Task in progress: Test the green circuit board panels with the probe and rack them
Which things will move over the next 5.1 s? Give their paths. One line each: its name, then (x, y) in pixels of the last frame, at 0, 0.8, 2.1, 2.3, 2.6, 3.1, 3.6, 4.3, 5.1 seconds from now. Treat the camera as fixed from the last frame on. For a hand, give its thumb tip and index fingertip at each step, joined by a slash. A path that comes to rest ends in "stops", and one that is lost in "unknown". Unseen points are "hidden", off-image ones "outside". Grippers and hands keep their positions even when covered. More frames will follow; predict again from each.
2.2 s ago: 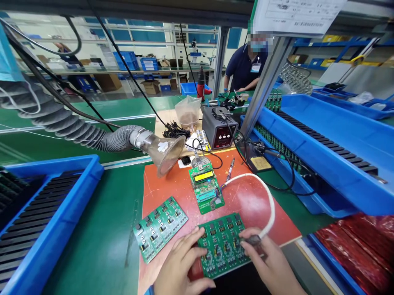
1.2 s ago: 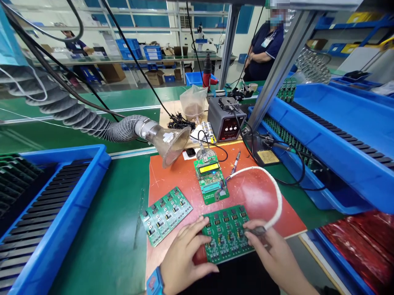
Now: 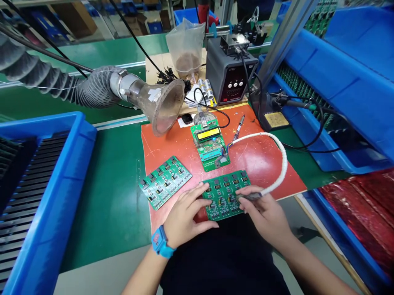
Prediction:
test probe with white wrapped cable: (254, 196) (252, 198) (253, 198) (253, 197) (253, 198) (253, 197) (252, 196) (246, 199) (241, 199)
left hand: (218, 226)/(212, 203) (218, 227)/(212, 203) (220, 227)/(218, 202) (219, 228)/(216, 199) (220, 230)/(215, 198) (221, 231)/(213, 190) stops
right hand: (242, 198)/(241, 195) (241, 198)/(240, 198) (241, 199)/(241, 197) (241, 198)/(241, 197) (241, 198)/(241, 197) (241, 198)/(241, 197) (240, 199)/(240, 196) (233, 201)/(232, 197) (229, 200)/(229, 198)

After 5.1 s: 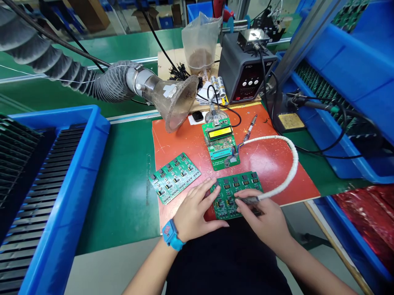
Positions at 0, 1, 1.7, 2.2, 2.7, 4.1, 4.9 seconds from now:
test probe with white wrapped cable: (252, 200) (252, 196) (252, 197) (251, 197) (251, 197) (255, 199) (239, 202)
left hand: (228, 228)/(223, 187) (228, 227)/(222, 187) (228, 228)/(222, 188) (228, 227)/(224, 201) (227, 228)/(226, 201) (229, 229)/(217, 205) (228, 229)/(217, 204)
right hand: (239, 201)/(239, 198) (239, 198)/(239, 196) (239, 198)/(237, 196) (238, 197)/(237, 196) (238, 197)/(237, 196) (239, 200)/(240, 197) (228, 203)/(227, 202)

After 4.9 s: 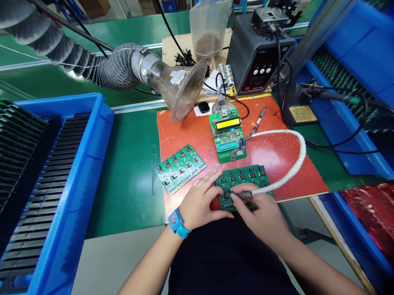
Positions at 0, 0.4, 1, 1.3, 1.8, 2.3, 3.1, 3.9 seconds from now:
left hand: (234, 219)/(223, 196) (235, 219)/(223, 196) (234, 220)/(223, 196) (234, 219)/(223, 196) (235, 226)/(224, 194) (235, 222)/(224, 193) (239, 213)/(229, 174) (236, 212)/(227, 175)

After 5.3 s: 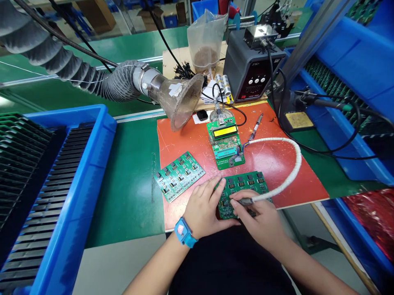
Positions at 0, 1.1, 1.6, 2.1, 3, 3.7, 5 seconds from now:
left hand: (240, 225)/(227, 180) (239, 222)/(227, 180) (239, 221)/(228, 180) (238, 218)/(227, 180) (239, 220)/(226, 181) (233, 214)/(227, 180) (233, 215)/(227, 180)

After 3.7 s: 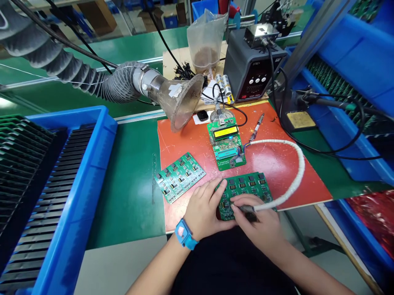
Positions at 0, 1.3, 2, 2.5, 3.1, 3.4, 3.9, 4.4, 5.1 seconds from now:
test probe with white wrapped cable: (247, 210) (248, 208) (247, 207) (247, 207) (251, 206) (294, 194) (290, 191) (284, 194) (286, 194)
green circuit board panel: (244, 196) (244, 196) (244, 196) (243, 196) (244, 197) (231, 194) (183, 176) stops
left hand: (234, 216)/(228, 182) (234, 217)/(228, 182) (234, 217)/(228, 182) (235, 217)/(228, 182) (239, 220)/(231, 183) (220, 220)/(208, 179) (200, 202)/(192, 178) (230, 221)/(228, 195) (232, 223)/(228, 194)
right hand: (236, 206)/(235, 207) (237, 206)/(235, 205) (237, 206)/(235, 205) (237, 206)/(236, 205) (237, 206)/(236, 203) (275, 193)/(275, 189) (275, 191)/(274, 188) (270, 193)/(269, 190) (270, 194)/(272, 192)

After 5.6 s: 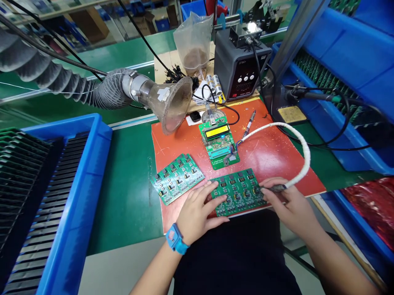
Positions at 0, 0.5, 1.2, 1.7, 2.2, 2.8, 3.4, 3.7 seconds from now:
test probe with white wrapped cable: (278, 188) (278, 188) (278, 188) (278, 188) (281, 189) (270, 191) (267, 191) (265, 191)
left hand: (228, 221)/(226, 196) (228, 222)/(219, 202) (228, 223)/(218, 204) (228, 222)/(219, 202) (228, 222)/(219, 202) (228, 222)/(220, 202) (228, 221)/(219, 203) (235, 229)/(228, 203)
right hand: (264, 189)/(265, 187) (263, 189)/(265, 187) (264, 189)/(265, 187) (263, 189)/(264, 187) (266, 190)/(266, 187) (257, 193)/(257, 189) stops

